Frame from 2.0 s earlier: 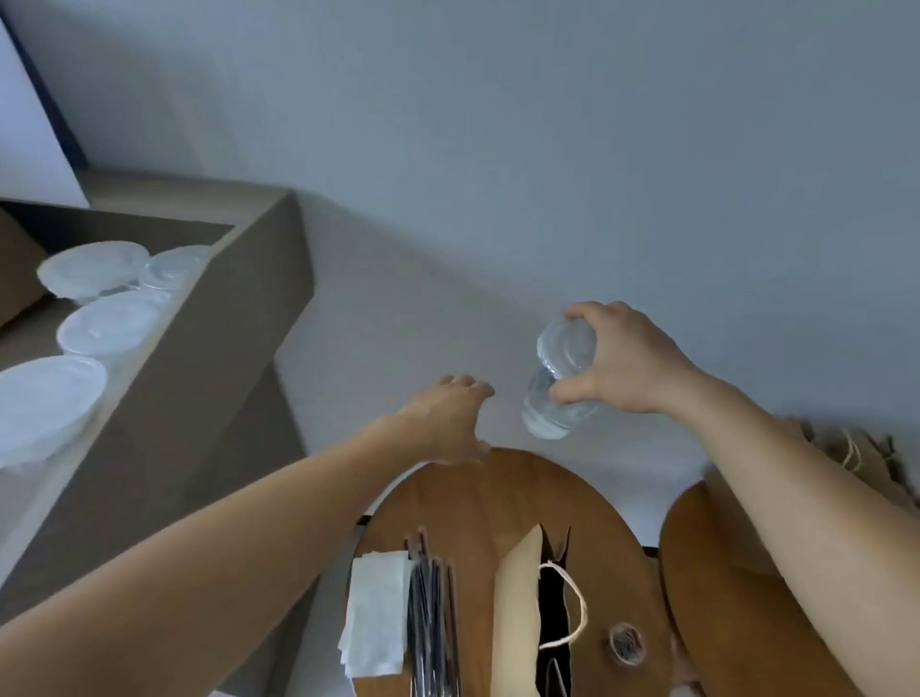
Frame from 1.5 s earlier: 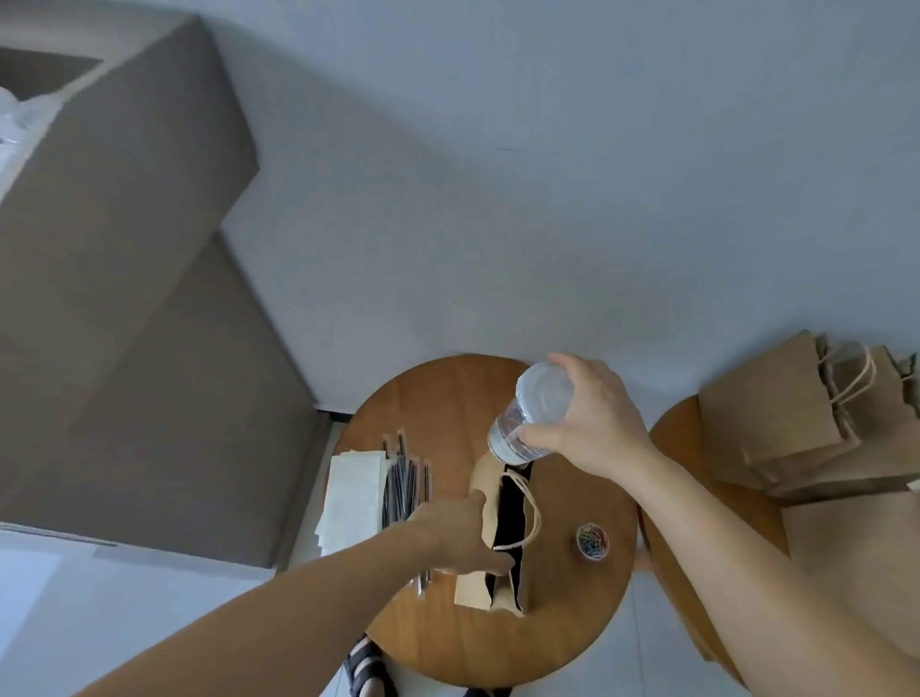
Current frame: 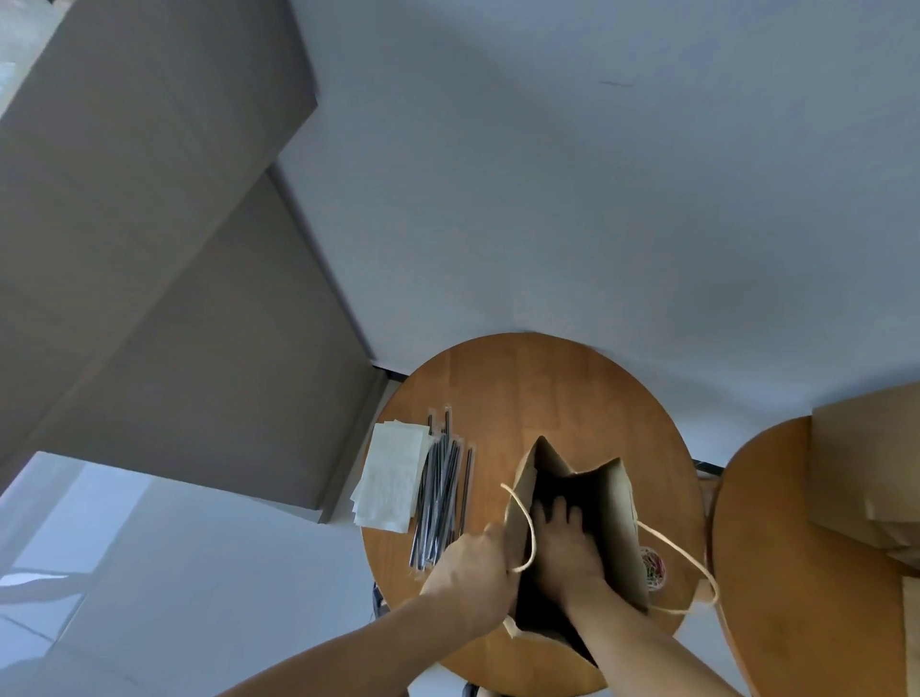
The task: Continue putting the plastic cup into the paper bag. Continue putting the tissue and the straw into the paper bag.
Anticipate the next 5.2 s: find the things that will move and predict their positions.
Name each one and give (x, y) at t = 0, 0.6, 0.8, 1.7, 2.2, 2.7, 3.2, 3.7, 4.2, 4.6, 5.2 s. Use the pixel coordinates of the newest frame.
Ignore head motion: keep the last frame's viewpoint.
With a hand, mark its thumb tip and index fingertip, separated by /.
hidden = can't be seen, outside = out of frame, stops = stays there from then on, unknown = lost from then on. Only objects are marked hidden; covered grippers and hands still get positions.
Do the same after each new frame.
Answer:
brown paper bag: (572, 553) (578, 554) (572, 552) (554, 536) stops
white tissue: (391, 474) (391, 474) (391, 474) (391, 474) (391, 474) (390, 473) (385, 467) (394, 468) (389, 472) (407, 424) (485, 444)
wrapped black straw: (467, 490) (467, 490) (467, 490) (467, 490) (467, 490) (467, 490) (467, 490) (468, 499) (469, 509) (438, 430) (494, 444)
left hand: (499, 560)/(504, 544) (507, 550)/(508, 551) (520, 546)/(514, 544) (377, 439)/(377, 419) (363, 458)/(362, 442) (361, 464)/(359, 446) (361, 456)/(358, 440) (388, 457)/(388, 456) (386, 455)/(389, 455) (403, 409)/(410, 397) (496, 422)/(508, 414)
right hand: (531, 543)/(535, 501) (531, 557)/(539, 507) (535, 544)/(544, 497) (413, 454)/(418, 467) (409, 474)/(418, 491) (409, 470)/(422, 483) (404, 465)/(407, 467) (426, 456)/(435, 447) (460, 518)/(466, 517) (430, 460)/(430, 454) (495, 439)/(523, 403)

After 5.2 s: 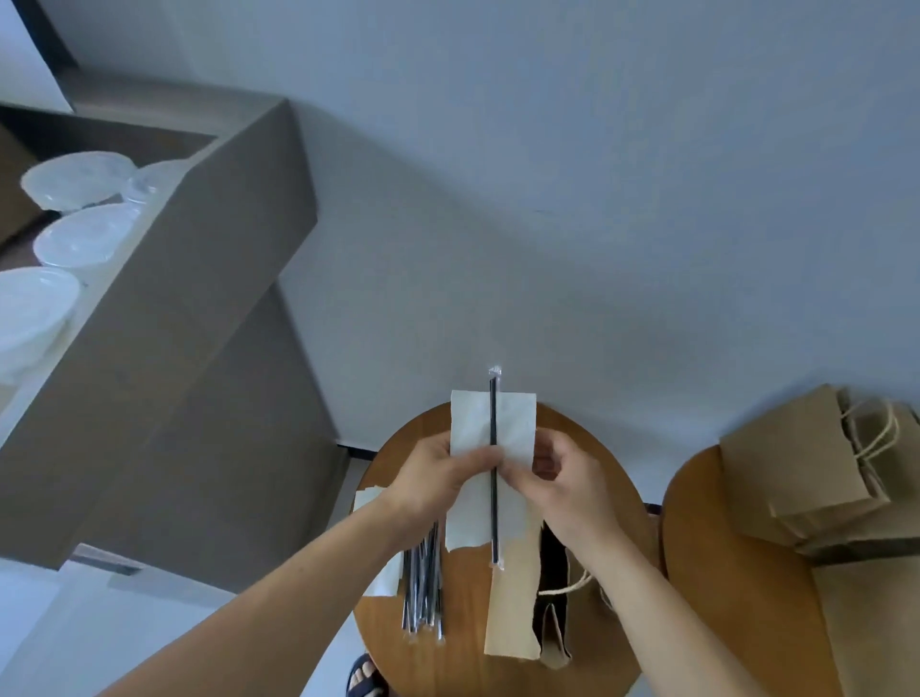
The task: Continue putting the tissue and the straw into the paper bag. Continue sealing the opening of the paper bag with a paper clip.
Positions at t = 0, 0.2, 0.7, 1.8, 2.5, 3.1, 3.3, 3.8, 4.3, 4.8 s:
brown paper bag: (529, 596) (529, 596) (537, 574) (557, 579) (546, 579) (544, 563) (541, 556) (545, 568) (552, 572) (557, 575)
white tissue: (489, 467) (537, 473) (623, 426) (541, 572) (531, 585) hidden hidden hidden hidden hidden
wrapped black straw: (494, 469) (545, 470) (623, 425) (544, 568) (542, 587) hidden hidden hidden hidden hidden
left hand: (497, 447)/(503, 443) (546, 451)/(549, 454) (535, 607)/(526, 529) (512, 559)/(515, 580) (503, 572)/(500, 586) (579, 630)/(550, 554) (578, 601)/(564, 573) (527, 544)/(545, 554) (528, 546)/(531, 540) (530, 551)/(533, 548)
right hand: (499, 457)/(514, 432) (532, 470)/(533, 462) (614, 423)/(621, 428) (548, 573)/(544, 577) (523, 556)/(539, 533) (598, 563)/(581, 573) (574, 575)/(549, 578) (611, 577)/(594, 559) (629, 588)/(640, 608) (613, 590)/(621, 602)

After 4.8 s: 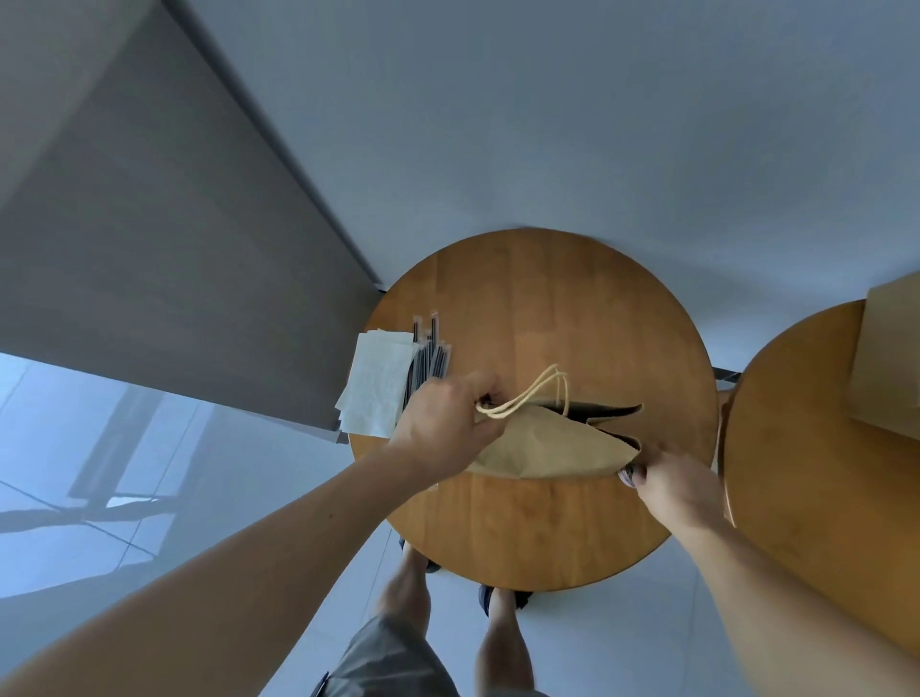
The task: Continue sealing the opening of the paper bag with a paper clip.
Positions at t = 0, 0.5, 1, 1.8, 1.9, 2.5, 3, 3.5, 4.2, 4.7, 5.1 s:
brown paper bag: (552, 441) (538, 440) (516, 448) (524, 448) (525, 447) (522, 444) (519, 442) (520, 442) (525, 440) (521, 433) (528, 433)
small paper clip: hidden (637, 456) hidden hidden hidden hidden hidden hidden hidden (528, 405) (532, 400)
left hand: (500, 413)/(503, 411) (503, 392)/(497, 403) (501, 399)/(498, 409) (509, 402)/(497, 411) (511, 395)/(505, 398) (511, 395)/(501, 408) (510, 389)/(504, 403) (509, 378)/(505, 389) (506, 380)/(491, 398) (458, 421)/(457, 361) (447, 434)/(450, 414)
right hand: (634, 464)/(642, 477) (639, 467)/(642, 468) (548, 406)/(544, 409) (521, 388)/(532, 386) (519, 386)/(519, 378) (521, 384)/(527, 383) (521, 379)/(524, 378) (523, 372)/(527, 370) (520, 391)/(529, 386) (585, 402)/(609, 349) (601, 439)/(606, 428)

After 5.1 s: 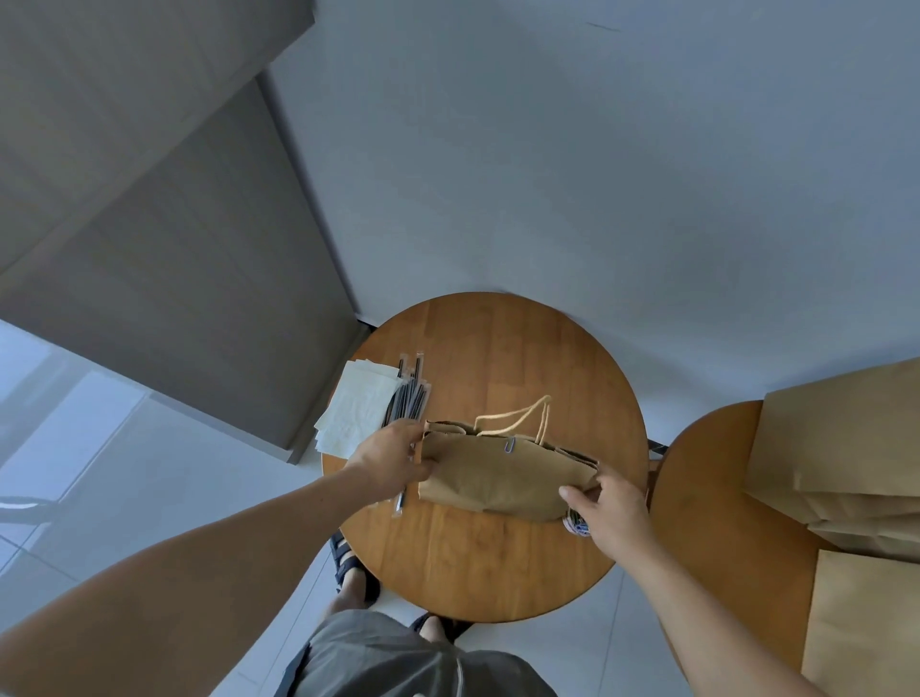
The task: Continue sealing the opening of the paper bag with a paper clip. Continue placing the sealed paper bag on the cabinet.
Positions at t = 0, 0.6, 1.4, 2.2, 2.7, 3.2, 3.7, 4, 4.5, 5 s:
brown paper bag: (503, 474) (471, 457) hidden outside outside outside outside outside outside hidden
small paper clip: (509, 447) (276, 446) hidden hidden outside outside outside hidden hidden hidden
left hand: (431, 466)/(436, 449) (372, 408)/(392, 405) unknown
right hand: (561, 487)/(566, 478) (566, 417)/(566, 418) unknown

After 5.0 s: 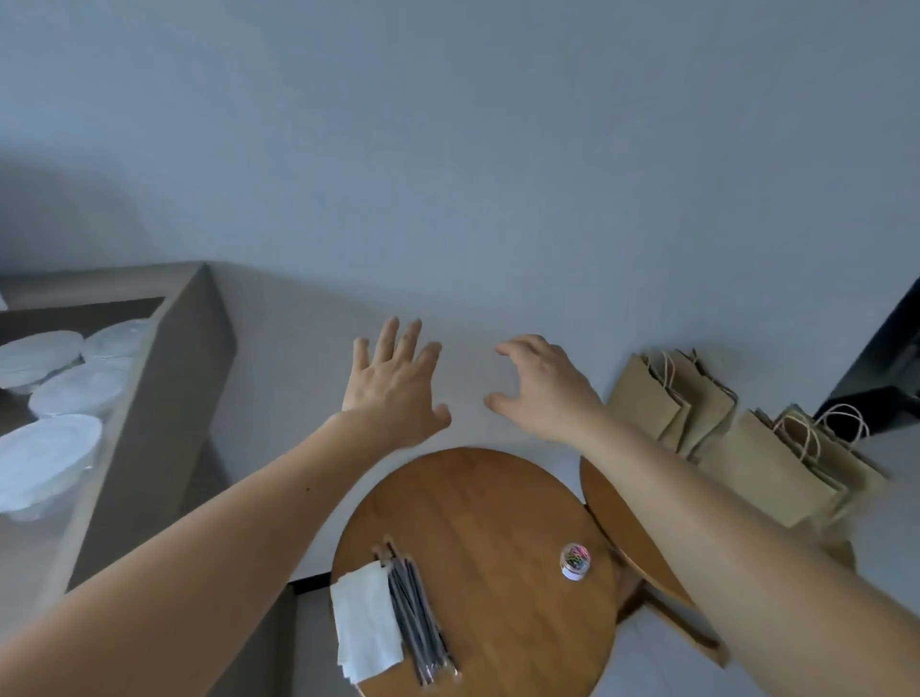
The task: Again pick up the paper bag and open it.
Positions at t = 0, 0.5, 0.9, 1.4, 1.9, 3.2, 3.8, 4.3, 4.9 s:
brown paper bag: (645, 402) (645, 402) (657, 390) (657, 400) (560, 401) (503, 530) (510, 528) (524, 526) (519, 529)
left hand: (450, 402)/(436, 334) (564, 404)/(556, 359) (590, 413)/(579, 378) (610, 415)/(593, 387) (546, 433)/(520, 408) (498, 555)/(491, 574) (489, 575)/(469, 569) (538, 539)/(508, 549) (464, 561)/(466, 572)
right hand: (484, 390)/(499, 340) (617, 412)/(633, 393) (675, 410)/(688, 409) (683, 404)/(686, 411) (589, 407)/(597, 413) (507, 551)/(511, 547) (529, 536)/(542, 546) (526, 546)/(532, 547) (559, 537)/(567, 537)

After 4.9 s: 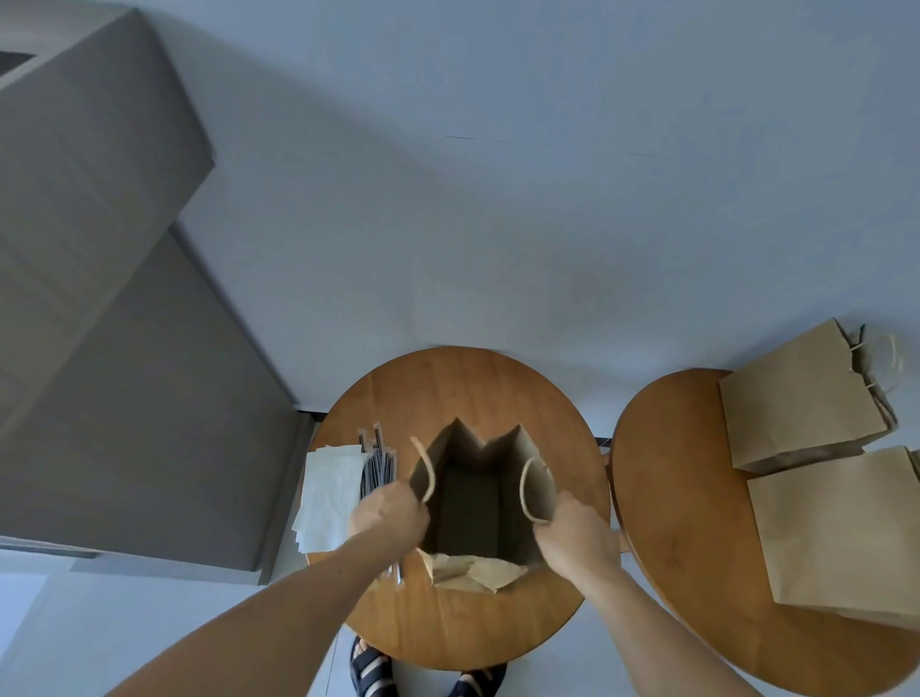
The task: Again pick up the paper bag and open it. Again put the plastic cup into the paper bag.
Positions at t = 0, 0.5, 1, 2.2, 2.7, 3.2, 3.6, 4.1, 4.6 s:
brown paper bag: (480, 506) (479, 518) (443, 501) (443, 501) (443, 501) (443, 501) (443, 501) (466, 528) (489, 517)
clear lidded plastic cup: hidden hidden outside outside outside (212, 65) (520, 366) (480, 403) (507, 453)
left hand: (415, 501)/(412, 514) (471, 538)/(438, 490) (391, 343)/(373, 285) outside outside (198, 150)/(172, 58) (430, 436)/(429, 375) (474, 521)/(452, 528) (438, 508)/(443, 518)
right hand: (536, 516)/(545, 520) (498, 531)/(517, 499) (476, 360)/(477, 322) outside outside (212, 73)/outside (494, 364)/(513, 287) (464, 408)/(484, 342) (500, 485)/(484, 407)

